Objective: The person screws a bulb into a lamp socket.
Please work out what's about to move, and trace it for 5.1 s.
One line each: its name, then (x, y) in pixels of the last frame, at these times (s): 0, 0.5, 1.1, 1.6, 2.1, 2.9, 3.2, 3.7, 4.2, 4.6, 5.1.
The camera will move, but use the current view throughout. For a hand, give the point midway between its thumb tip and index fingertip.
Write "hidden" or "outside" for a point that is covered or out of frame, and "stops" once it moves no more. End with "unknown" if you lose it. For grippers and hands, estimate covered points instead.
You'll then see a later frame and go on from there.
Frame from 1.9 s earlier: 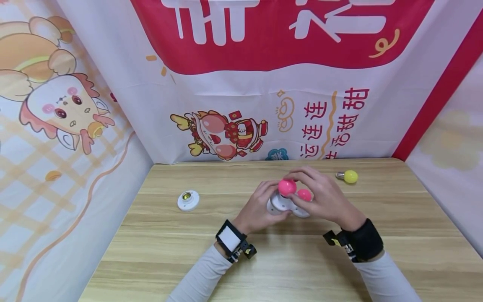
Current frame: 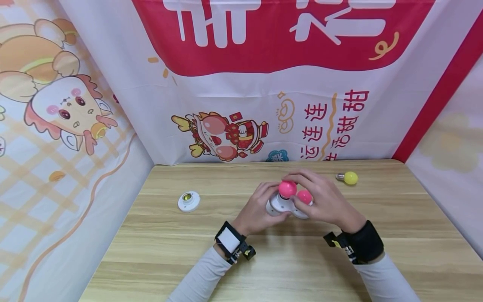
right hand: (283, 189) (282, 188) (281, 191) (281, 191) (280, 191) (281, 190) (281, 190) (279, 191) (280, 192) (280, 191) (273, 189)

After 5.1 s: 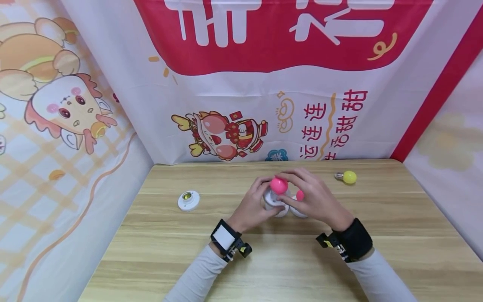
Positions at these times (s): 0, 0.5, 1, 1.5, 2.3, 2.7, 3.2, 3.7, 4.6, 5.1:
pink light bulb: (279, 185) (261, 184) (254, 191) (254, 194) stops
round white lamp socket: (275, 198) (257, 196) (253, 202) (254, 206) stops
left hand: (277, 194) (259, 193) (252, 198) (251, 203) (253, 202) (250, 192) (229, 187) (207, 190) (191, 196) (188, 199)
right hand: (274, 188) (257, 186) (250, 190) (250, 194) (251, 195) (262, 189) (286, 180) (318, 173) (337, 176) (339, 179)

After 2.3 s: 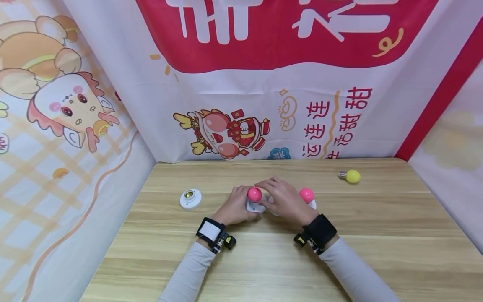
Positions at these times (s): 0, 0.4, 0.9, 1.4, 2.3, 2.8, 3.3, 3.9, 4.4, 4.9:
round white lamp socket: (190, 198) (190, 198) (190, 198) (190, 198) (193, 198) (193, 198) (192, 198) (197, 196) (206, 191) (218, 189)
yellow light bulb: (352, 176) (352, 176) (352, 176) (351, 176) (351, 176) (349, 179) (350, 180) (346, 177) (341, 175) (333, 172)
left hand: (255, 201) (252, 191) (231, 185) (209, 188) (193, 195) (189, 197) (190, 198) (195, 196) (204, 192) (216, 189)
right hand: (253, 194) (264, 188) (288, 179) (321, 172) (340, 175) (342, 178) (342, 179) (340, 176) (336, 174) (326, 171)

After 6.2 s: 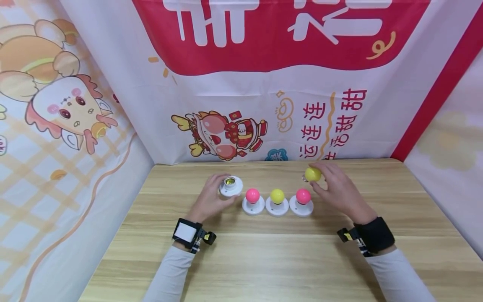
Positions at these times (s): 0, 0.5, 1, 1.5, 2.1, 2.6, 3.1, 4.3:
round white lamp socket: (231, 186) (241, 188) (253, 190) (262, 191) (269, 196) (276, 199) stops
yellow light bulb: (312, 174) (304, 174) (300, 175) (293, 178) (283, 182) (282, 183) (279, 184) (282, 189)
left hand: (230, 187) (241, 189) (253, 191) (262, 193) (270, 196) (278, 198) stops
right hand: (307, 173) (300, 174) (295, 175) (289, 179) (278, 183) (278, 184) (275, 185) (276, 189)

